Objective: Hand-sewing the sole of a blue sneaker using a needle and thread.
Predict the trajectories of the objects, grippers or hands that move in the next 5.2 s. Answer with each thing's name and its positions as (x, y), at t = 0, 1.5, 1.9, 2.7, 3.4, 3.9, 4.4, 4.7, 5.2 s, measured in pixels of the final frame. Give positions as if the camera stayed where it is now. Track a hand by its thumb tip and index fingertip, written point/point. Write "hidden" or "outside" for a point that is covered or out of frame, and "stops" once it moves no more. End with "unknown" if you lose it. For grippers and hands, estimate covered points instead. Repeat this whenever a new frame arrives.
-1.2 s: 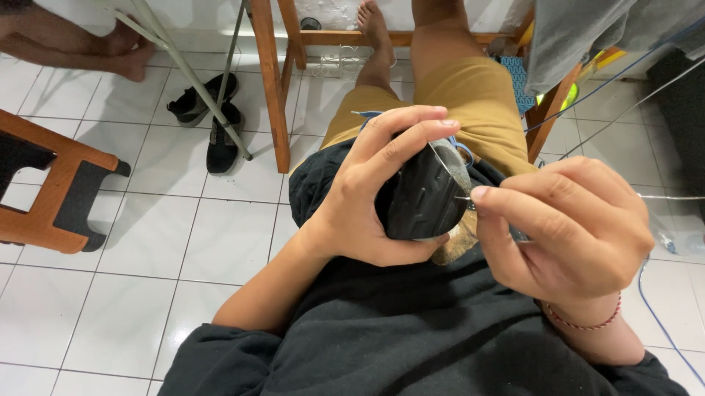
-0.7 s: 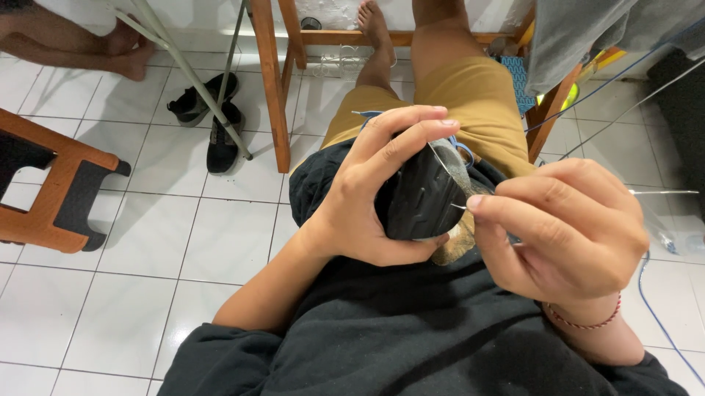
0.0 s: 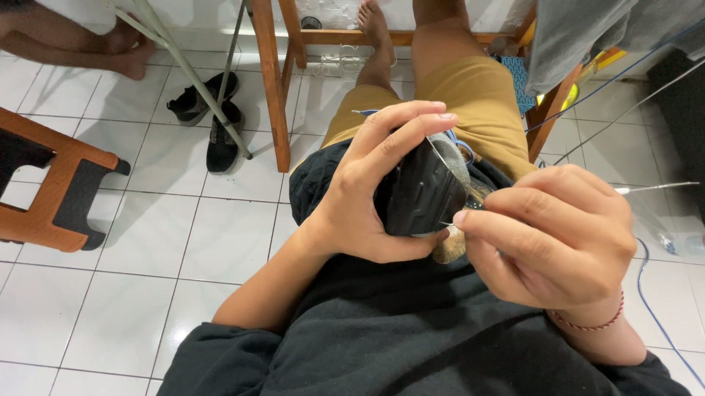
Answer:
needle with thread: (449, 224) (440, 236) (454, 223) (460, 206) (460, 205) (466, 198) (462, 204) (459, 207) (450, 222)
right hand: (477, 212)/(464, 221) (463, 229)/(453, 233) (479, 206)/(471, 219) (485, 195)/(479, 206) (486, 208)/(476, 208) (492, 189)/(484, 197) (483, 198)/(477, 208) (483, 200)/(475, 208) (479, 216)/(465, 220)

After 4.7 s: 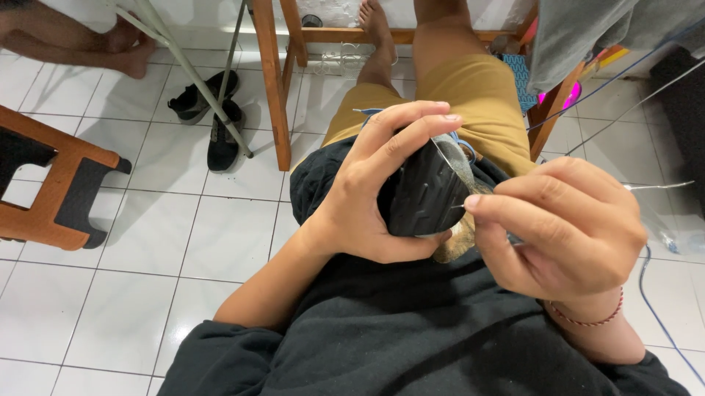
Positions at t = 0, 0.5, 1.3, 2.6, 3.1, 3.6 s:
needle with thread: (459, 206) (450, 220) (454, 215) (461, 201) (444, 221) (442, 220)
left hand: (447, 225)/(451, 124) (451, 223)/(453, 121) (448, 227)/(450, 123) (445, 223)/(447, 119) (445, 220)/(442, 117) (446, 216)/(439, 114)
right hand: (483, 198)/(476, 206) (480, 215)/(465, 219) (482, 215)/(470, 215) (481, 191)/(480, 198) (464, 210)/(456, 217) (471, 214)/(457, 217)

